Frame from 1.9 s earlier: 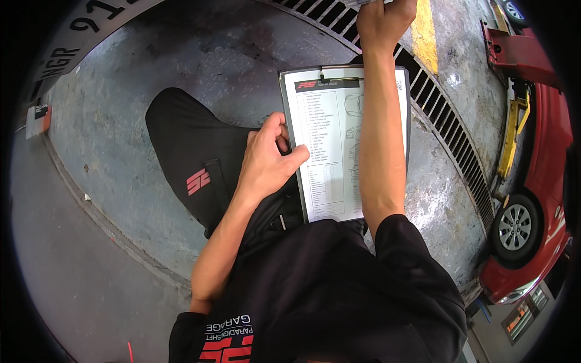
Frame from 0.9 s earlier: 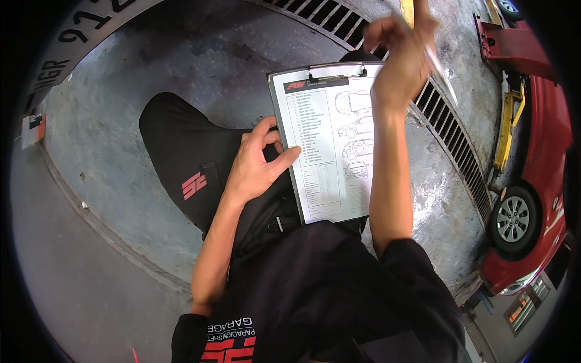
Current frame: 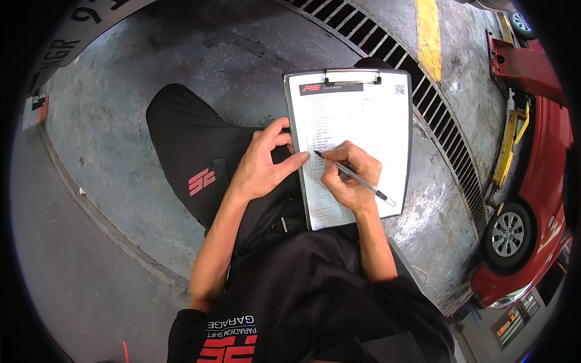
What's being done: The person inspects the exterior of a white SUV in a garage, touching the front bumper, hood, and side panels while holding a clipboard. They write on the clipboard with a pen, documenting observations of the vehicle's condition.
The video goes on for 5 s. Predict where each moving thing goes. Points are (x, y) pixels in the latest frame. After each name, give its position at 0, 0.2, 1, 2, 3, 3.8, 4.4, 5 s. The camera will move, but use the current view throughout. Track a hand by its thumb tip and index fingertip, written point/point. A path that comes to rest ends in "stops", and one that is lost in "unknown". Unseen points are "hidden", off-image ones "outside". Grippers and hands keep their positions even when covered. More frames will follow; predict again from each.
black clipboard with inspection form: (350, 147) (351, 147) (351, 148) (348, 139) (327, 140) (333, 149) (320, 155) (317, 148)
clear ballpoint pen: (355, 177) (352, 180) (370, 156) (397, 136) (418, 121) (423, 138) hidden hidden
left hand: (305, 156)/(301, 130) (305, 156)/(301, 130) (312, 157)/(305, 129) (319, 144)/(312, 115) (298, 141)/(304, 122) (305, 151)/(312, 137) (290, 153)/(285, 141) (285, 145)/(276, 135)
right hand: (331, 162)/(332, 159) (330, 162)/(329, 158) (353, 140)/(350, 123) (392, 116)/(409, 101) (412, 88)/(419, 80) (412, 107)/(415, 94) unknown

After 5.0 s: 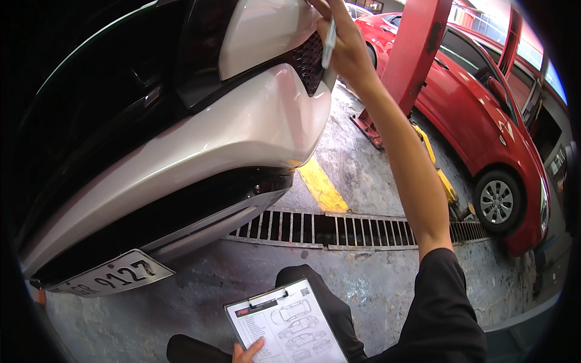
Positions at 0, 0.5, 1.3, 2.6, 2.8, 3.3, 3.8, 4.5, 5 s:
black clipboard with inspection form: (286, 332) (288, 332) (279, 330) (277, 314) (270, 314) (256, 312) (261, 313) hidden hidden
clear ballpoint pen: (330, 41) (319, 28) (319, 40) (317, 43) (321, 37) (313, 47) (303, 56) (307, 49) (309, 72)
left hand: (262, 342)/(257, 337) (264, 339)/(264, 329) (254, 338)/(249, 333) (260, 329)/(260, 322) (260, 327)/(259, 319) (251, 329)/(248, 319) (254, 331)/(251, 320) unknown
right hand: (316, 15)/outside (317, 11)/outside (325, 16)/(325, 3) (322, 20)/outside (317, 12)/outside (313, 16)/outside (309, 20)/outside (309, 20)/outside (311, 38)/(305, 15)

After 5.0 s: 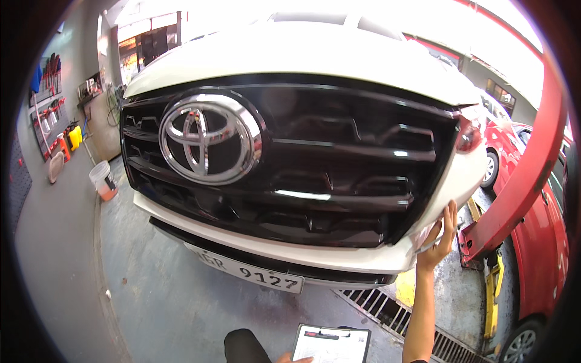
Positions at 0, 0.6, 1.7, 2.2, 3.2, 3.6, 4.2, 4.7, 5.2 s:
black clipboard with inspection form: hidden outside (207, 303) (194, 279) (235, 253) (251, 228) (248, 231) (335, 308) (243, 236)
clear ballpoint pen: (432, 243) (383, 114) (381, 131) (472, 164) (463, 200) (444, 145) (465, 124) hidden hidden
right hand: (443, 222)/(447, 207) (353, 124)/(346, 94) (383, 148)/(344, 116) (458, 181)/(439, 140) (450, 190)/(460, 166) (421, 144)/(424, 112) (442, 118)/(438, 89) unknown

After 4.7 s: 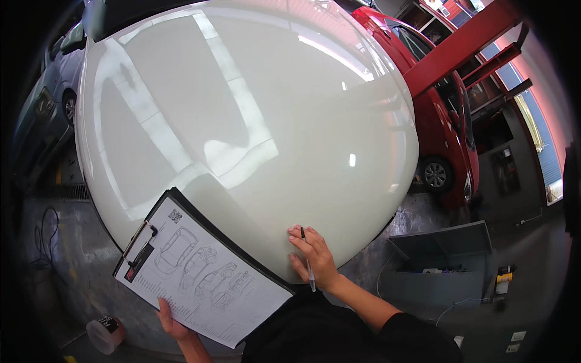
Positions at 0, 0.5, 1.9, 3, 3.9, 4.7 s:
black clipboard with inspection form: (202, 270) (189, 270) (75, 253) (68, 185) (72, 165) (80, 175)
clear ballpoint pen: (308, 260) (297, 287) (174, 257) (169, 268) (100, 167) (97, 166)
left hand: (157, 300)/(164, 277) (146, 286)/(153, 269) (52, 249)/(60, 243) (48, 184)/(58, 178) (55, 156)/(65, 152) (65, 164)/(77, 166)
right hand: (293, 254)/(292, 238) (286, 278)/(290, 265) (170, 246)/(177, 232) (171, 257)/(180, 244) (105, 157)/(108, 146) (101, 157)/(105, 146)

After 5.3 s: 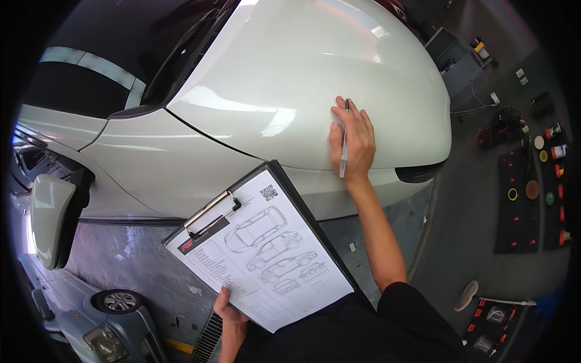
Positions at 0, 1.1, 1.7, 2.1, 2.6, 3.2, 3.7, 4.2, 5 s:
clear ballpoint pen: (345, 139) (334, 149) (334, 153) (340, 150) (340, 150) (377, 221) (312, 288) (295, 289) (308, 261)
left hand: (221, 289)/(230, 263) (215, 286)/(223, 259) (214, 284)/(222, 258) (217, 287)/(224, 262) (221, 288)/(227, 263) (222, 283)/(230, 258) (227, 284)/(238, 256) (223, 286)/(236, 261) (258, 294)/(257, 269)
right hand: (338, 126)/(337, 110) (327, 135)/(328, 121) (328, 138)/(329, 125) (333, 135)/(332, 122) (331, 136)/(331, 123) (361, 209)/(345, 191) (287, 282)/(273, 268) (267, 282)/(256, 274) (285, 249)/(275, 236)

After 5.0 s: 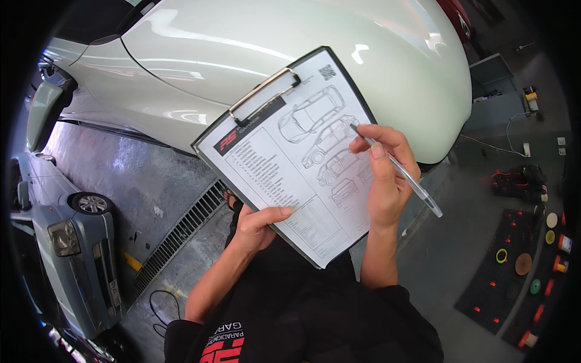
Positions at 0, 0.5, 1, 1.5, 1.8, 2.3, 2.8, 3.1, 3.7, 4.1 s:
black clipboard with inspection form: (295, 159) (303, 164) (324, 163) (311, 165) (309, 165) (321, 160) stops
clear ballpoint pen: (397, 170) (378, 187) (354, 216) (296, 243) (314, 240) (356, 205) (346, 214) (347, 216) (351, 218) (350, 221)
left hand: (284, 213)/(290, 181) (281, 212)/(289, 190) (289, 229)/(297, 223) (263, 222)/(274, 210) (265, 222)/(278, 205) (297, 228)/(303, 226) (295, 236)/(310, 215) (296, 235)/(310, 216) (299, 234)/(314, 220) (297, 239)/(312, 215)
right hand: (374, 147)/(364, 130) (347, 167)/(340, 154) (318, 182)/(314, 173) (264, 214)/(265, 200) (278, 206)/(276, 193) (319, 179)/(316, 170) (312, 184)/(311, 175) (314, 185)/(312, 176) (318, 189)/(317, 179) (318, 190)/(316, 180)

